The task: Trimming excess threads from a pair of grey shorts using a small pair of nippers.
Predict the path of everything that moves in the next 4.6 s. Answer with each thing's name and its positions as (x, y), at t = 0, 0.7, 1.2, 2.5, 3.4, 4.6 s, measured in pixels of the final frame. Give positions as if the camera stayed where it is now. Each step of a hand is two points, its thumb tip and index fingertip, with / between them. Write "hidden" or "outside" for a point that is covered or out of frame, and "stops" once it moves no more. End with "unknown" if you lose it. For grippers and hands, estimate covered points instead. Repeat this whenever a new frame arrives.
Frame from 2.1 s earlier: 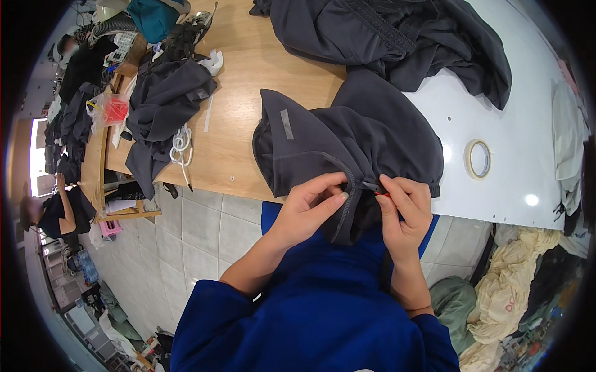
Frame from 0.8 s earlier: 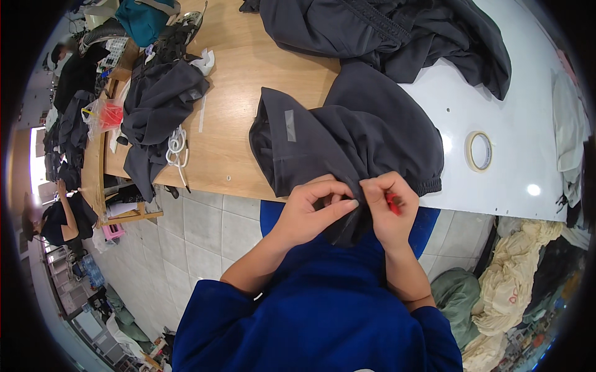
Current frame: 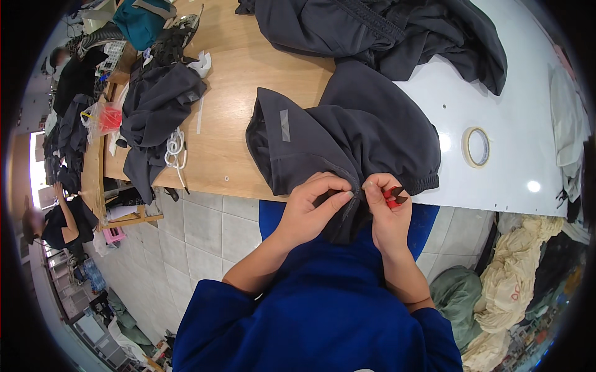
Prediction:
grey shorts: (346, 147) (346, 146) (346, 146) (352, 146) (369, 150) (374, 152)
red thread nippers: (392, 196) (375, 186) (367, 188) (400, 208) (407, 205) (391, 243)
left hand: (347, 199)/(348, 192) (339, 189)/(347, 182) (340, 190)/(347, 184) (266, 121)/(264, 111) (371, 227)/(359, 180) (341, 183)/(350, 167)
right hand: (366, 186)/(364, 186) (370, 193)/(375, 172) (367, 195)/(370, 177) (372, 202)/(380, 172) (386, 185)/(388, 175) (363, 266)/(372, 217)

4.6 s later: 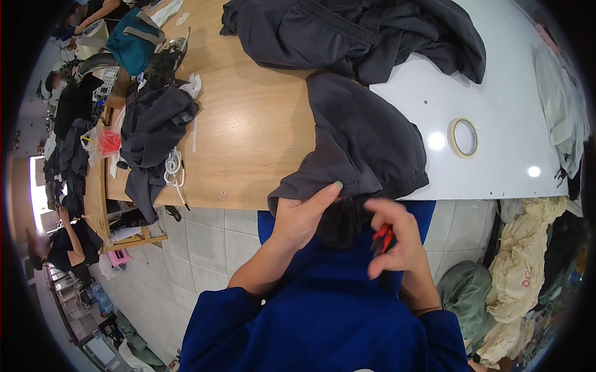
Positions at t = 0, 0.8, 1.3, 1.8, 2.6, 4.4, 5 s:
red thread nippers: (383, 240) (377, 197) (397, 199) (387, 251) (380, 198) (410, 208) (392, 213)
left hand: (328, 187)/(335, 170) (340, 196)/(343, 174) (343, 193)/(346, 174) (346, 195)/(347, 180) (345, 194)/(348, 180) (345, 189)/(355, 197) (329, 177)/(343, 179)
right hand: (358, 265)/(362, 216) (373, 208)/(386, 184) (372, 211)/(389, 183) (364, 228)/(373, 218) (376, 206)/(389, 185) (383, 185)/(382, 185) (379, 221)/(389, 197)

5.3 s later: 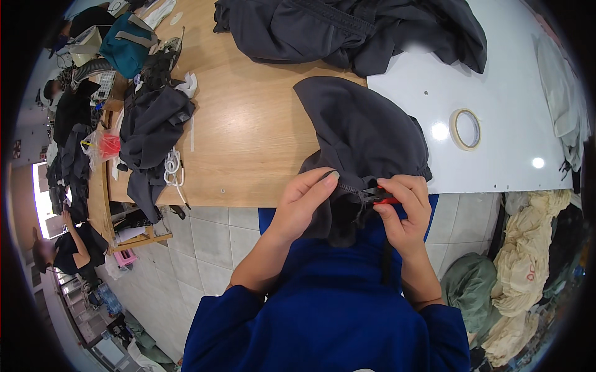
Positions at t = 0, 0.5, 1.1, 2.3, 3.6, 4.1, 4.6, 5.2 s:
red thread nippers: (382, 196) (375, 196) (387, 194) (394, 235) (373, 194) (376, 191) (380, 210) (396, 201)
left hand: (329, 179)/(345, 177) (333, 178)/(347, 182) (330, 180)/(346, 181) (343, 181)/(344, 172) (342, 180)/(340, 173) (341, 179)/(338, 169) (340, 183)/(338, 158) (329, 175)/(329, 146)
right hand: (372, 204)/(381, 182) (366, 206)/(375, 183) (376, 200)/(382, 181) (377, 232)/(369, 225) (373, 200)/(378, 181) (376, 199)/(382, 181) (353, 207)/(366, 179) (370, 215)/(385, 183)

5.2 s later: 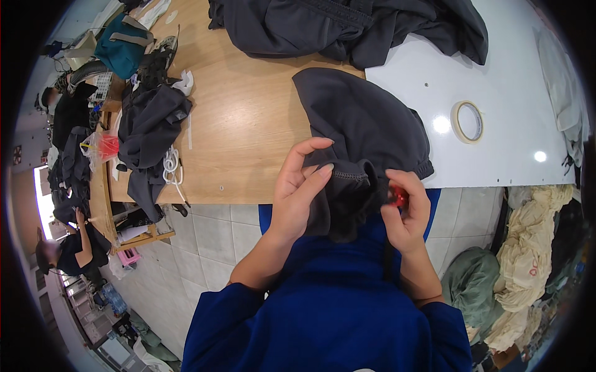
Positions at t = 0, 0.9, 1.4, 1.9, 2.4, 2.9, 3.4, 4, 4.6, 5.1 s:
grey shorts: (361, 144) (362, 145) (362, 145) (362, 146) (361, 145) (359, 145) (339, 154) (335, 155) (328, 153) (329, 155)
red thread nippers: (397, 196) (372, 189) (397, 190) (378, 188) (375, 188) (402, 204) (434, 191) (432, 179) (423, 178) (424, 175)
left hand: (326, 170)/(326, 140) (333, 175)/(332, 146) (326, 170)/(328, 142) (324, 164)/(326, 136) (326, 167)/(328, 139) (322, 198)/(331, 198) (218, 138)/(216, 122) (241, 172)/(237, 168) (180, 169)/(188, 164) (239, 170)/(231, 163)
right hand: (370, 210)/(385, 178) (373, 194)/(377, 175) (380, 198)/(395, 171) (374, 196)/(381, 174) (374, 194)/(380, 174) (381, 184)/(389, 178) (420, 168)/(415, 157) (421, 160)/(414, 151) (413, 162)/(409, 153) (414, 159)/(409, 147)

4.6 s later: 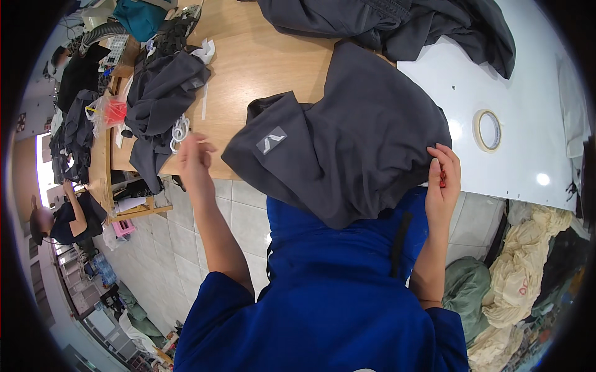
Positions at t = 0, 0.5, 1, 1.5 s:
grey shorts: (350, 139) (351, 141) (350, 111) (351, 112)
red thread nippers: (441, 178) (442, 175) (471, 153) (460, 154)
left hand: (191, 138)/(200, 134) (254, 146)/(245, 138) (224, 95)/(215, 84) (299, 122)/(311, 113)
right hand: (434, 160)/(431, 151) (435, 158)/(431, 145) (468, 132)/(457, 119) (457, 138)/(457, 127)

